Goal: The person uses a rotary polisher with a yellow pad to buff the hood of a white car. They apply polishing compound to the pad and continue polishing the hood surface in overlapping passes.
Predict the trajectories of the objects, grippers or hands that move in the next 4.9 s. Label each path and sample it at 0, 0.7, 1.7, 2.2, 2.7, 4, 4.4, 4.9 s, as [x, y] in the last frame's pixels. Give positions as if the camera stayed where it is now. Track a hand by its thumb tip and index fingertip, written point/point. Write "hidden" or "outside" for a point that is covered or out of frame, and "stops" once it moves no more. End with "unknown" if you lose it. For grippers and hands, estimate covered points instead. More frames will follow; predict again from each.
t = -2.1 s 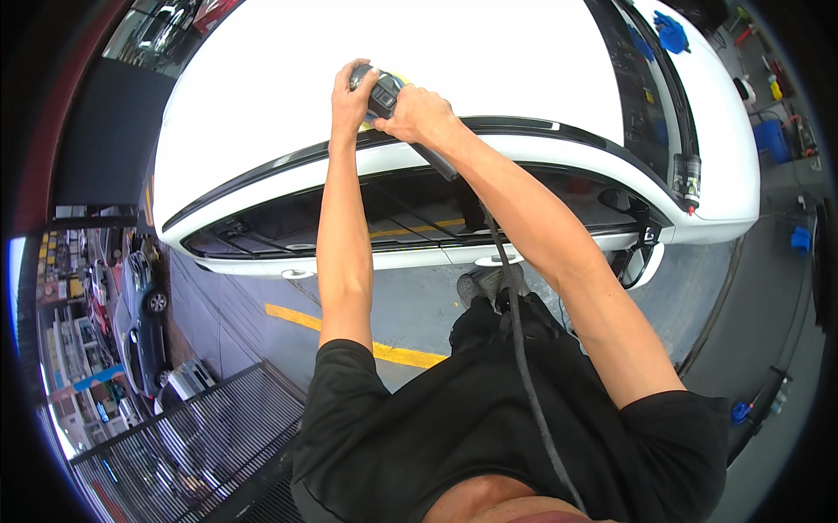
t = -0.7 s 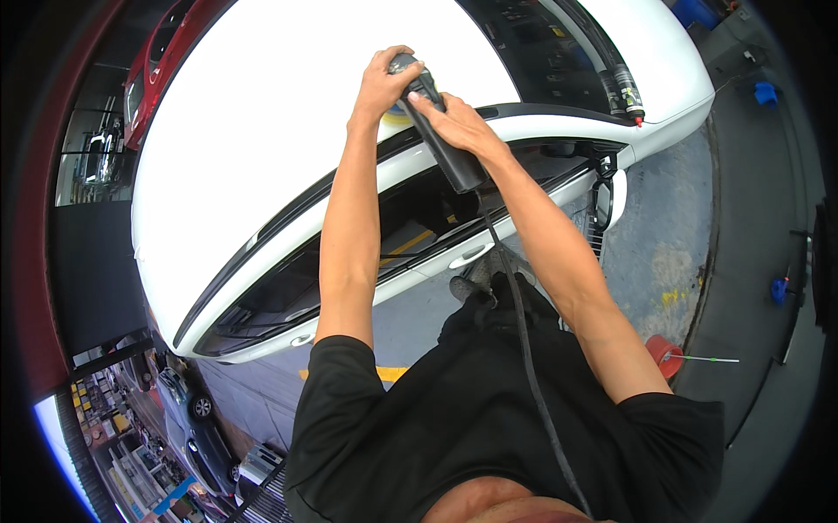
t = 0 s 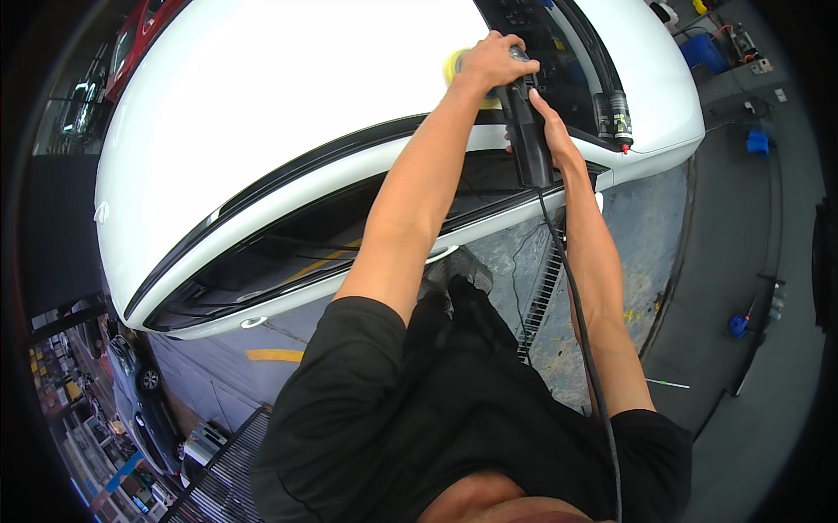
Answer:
black rotary polisher with yellow pad: [517, 107] [511, 90] [629, 278] [606, 319] [609, 336] [638, 288] [623, 246] [626, 213]
black polish bottle with red cap: [622, 120] [622, 120] [622, 120] [622, 120] [622, 120] [622, 120] [580, 92] [608, 104]
left hand: [535, 67]/[520, 45] [356, 105]/[352, 103] [331, 101]/[317, 98] unknown
right hand: [532, 91]/[512, 109] [510, 90]/[511, 104] [614, 303]/[608, 288] [593, 339]/[597, 314] [591, 351]/[608, 324] [640, 302]/[639, 281] [633, 255]/[621, 245] [638, 218]/[625, 212]

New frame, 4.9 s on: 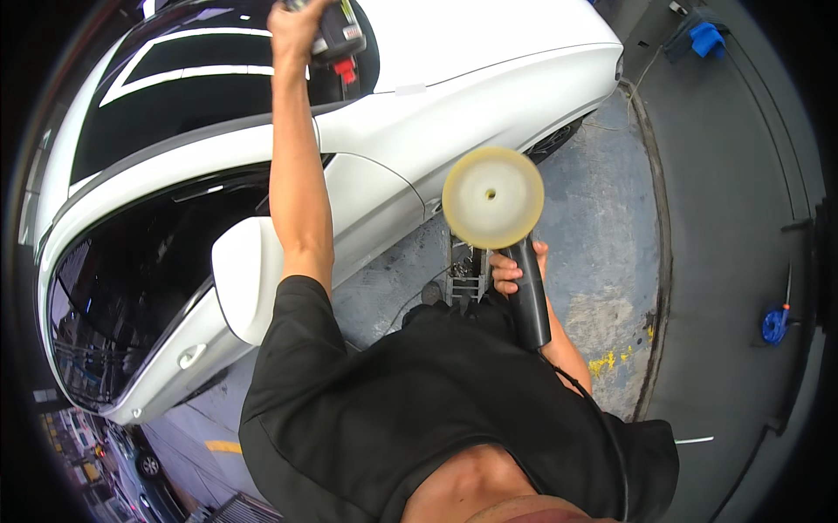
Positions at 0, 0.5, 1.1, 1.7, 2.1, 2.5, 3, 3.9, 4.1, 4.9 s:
black rotary polisher with yellow pad: [508, 242] [557, 191] [548, 206] [529, 239] [522, 256] [517, 261] [507, 262] [505, 259] [505, 262] [504, 203]
black polish bottle with red cap: [330, 26] [496, 26] [471, 52] [372, 163] [383, 156] [362, 163] [339, 180] [347, 261] [346, 245] [360, 127]
left hand: outside [536, 32]/outside [507, 56]/[427, 27] [373, 150]/[346, 132] [380, 141]/[372, 110] [357, 149]/[353, 120] [340, 167]/[325, 139] [349, 260]/[329, 204] [350, 242]/[332, 181] [357, 117]/[335, 103]
right hand: [545, 244]/[501, 241] [582, 192]/[540, 194] [573, 203]/[533, 214] [555, 229]/[512, 252] [548, 239]/[502, 268] [546, 245]/[498, 274] [535, 248]/[488, 277] [530, 243]/[481, 272] [530, 243]/[481, 273] [524, 183]/[486, 217]

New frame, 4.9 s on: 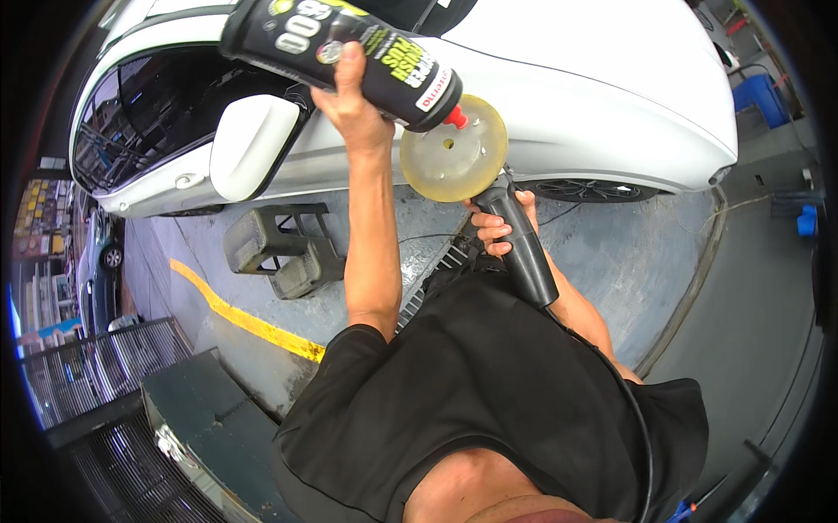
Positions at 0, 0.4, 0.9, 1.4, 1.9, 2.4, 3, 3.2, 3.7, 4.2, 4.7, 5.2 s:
black rotary polisher with yellow pad: [492, 199] [507, 174] [526, 162] [532, 168] [528, 161] [527, 169] [524, 159] [508, 174] [298, 264] [189, 249] [154, 283] [152, 297]
black polish bottle with red cap: [346, 59] [327, 97] [390, 3] outside outside outside outside outside stops
left hand: [345, 50]/[345, 30] [326, 87]/[321, 71] outside outside outside outside outside [365, 148]/[374, 140] [435, 377]/[445, 383] [395, 344]/[410, 342] [349, 360]/[363, 357] [311, 392]/[321, 389]
right hand: [525, 193]/[466, 200] [537, 167]/[484, 179] [557, 157]/[506, 167] [562, 169]/[513, 173] [557, 167]/[512, 173] [557, 168]/[522, 173] [547, 167]/[497, 170] [538, 179]/[472, 180] [322, 259]/[288, 282] [192, 236]/[192, 265] [154, 278]/[157, 291] [154, 294]/[151, 304]

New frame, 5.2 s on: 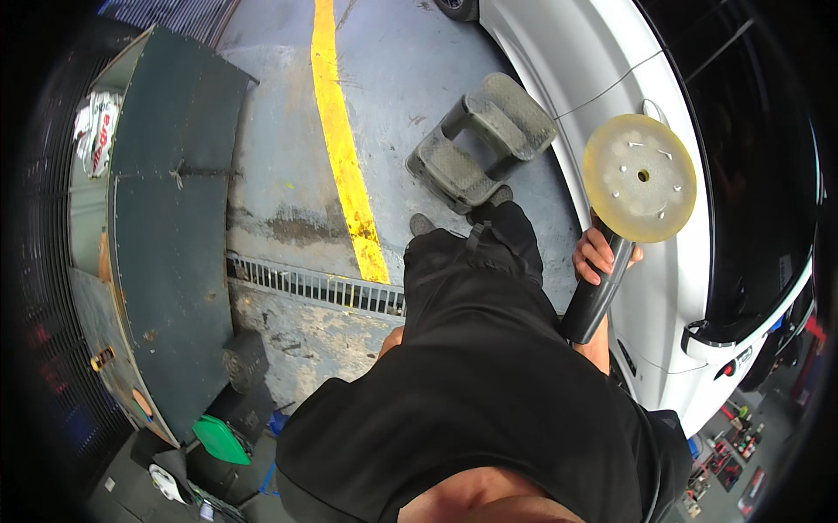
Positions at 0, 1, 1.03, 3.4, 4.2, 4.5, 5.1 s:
black rotary polisher with yellow pad: [621, 225] [618, 136] [618, 129] hidden hidden hidden hidden
left hand: [413, 327]/[413, 326] [365, 134]/[366, 135] [371, 119]/[371, 119] unknown
right hand: [638, 253]/[613, 224] [641, 162]/[614, 129] [641, 156]/[615, 122] unknown

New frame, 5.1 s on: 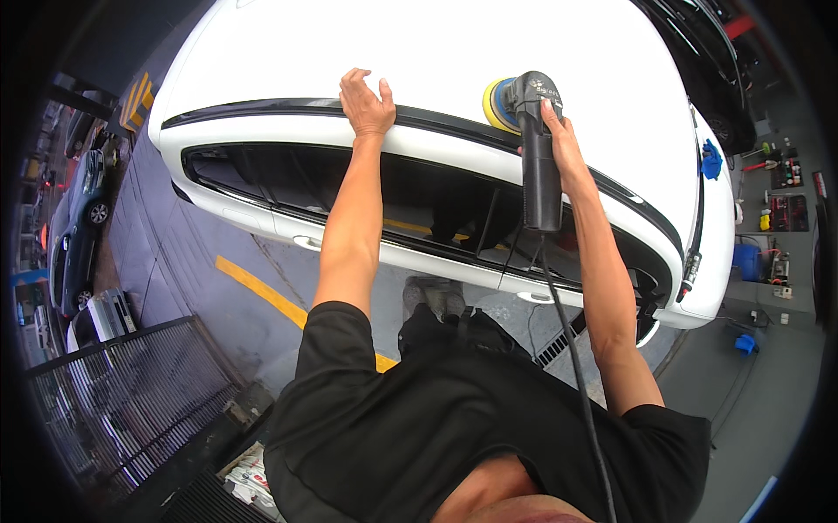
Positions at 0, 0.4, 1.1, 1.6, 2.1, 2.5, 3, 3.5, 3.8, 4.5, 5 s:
black rotary polisher with yellow pad: [534, 133] [546, 124] [400, 84] [318, 75] [356, 56] [524, 62] [457, 73] [442, 92] [557, 136] [471, 94] [354, 75]
left hand: [385, 81]/[369, 72] [298, 80]/[280, 80] [258, 88]/[251, 99] [254, 95]/[248, 106] [251, 94]/[248, 106] [249, 92]/[249, 105] [253, 91]/[244, 106] [254, 93]/[246, 105] [255, 89]/[247, 103] [250, 89]/[246, 104] [249, 92]/[245, 108]
right hand: [542, 102]/[546, 120] [528, 111]/[560, 99] [382, 85]/[411, 49] [292, 79]/[318, 43] [328, 53]/[363, 35] [500, 49]/[524, 53] [438, 60]/[478, 51] [420, 89]/[461, 77] [541, 126]/[563, 125] [450, 90]/[479, 83] [331, 77]/[364, 60]

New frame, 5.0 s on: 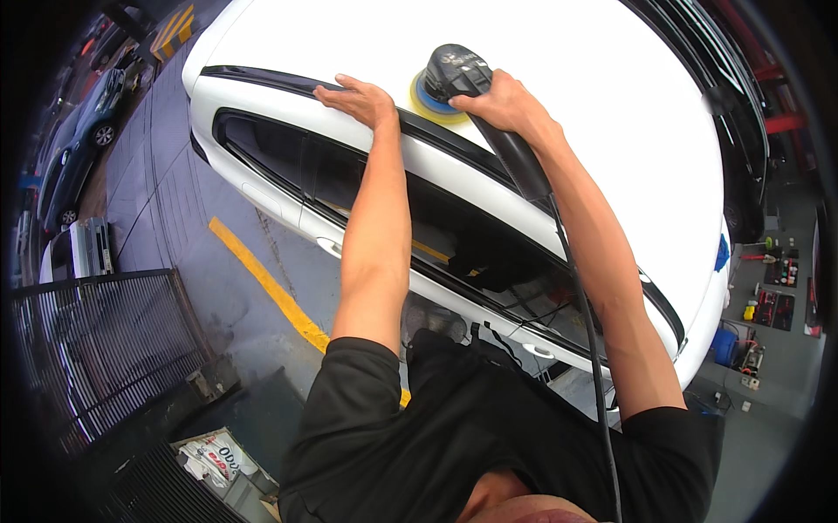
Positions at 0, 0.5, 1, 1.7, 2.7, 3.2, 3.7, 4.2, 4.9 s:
black rotary polisher with yellow pad: [478, 111] [405, 70] [475, 37] [614, 132] [630, 93] [600, 46] [549, 8] outside [525, 6]
left hand: [337, 76]/[318, 90] [338, 79]/[316, 92] [341, 77]/[317, 93] [346, 70]/[314, 85] [344, 75]/[311, 88] [349, 79]/[316, 90] [356, 82]/[324, 88] [358, 84]/[327, 88] [350, 88]/[319, 93]
right hand: [456, 105]/[489, 97] [382, 65]/[411, 58] [450, 21]/[472, 22] [607, 114]/[617, 126] [626, 67]/[635, 82] [586, 19]/[599, 32] outside outside outside

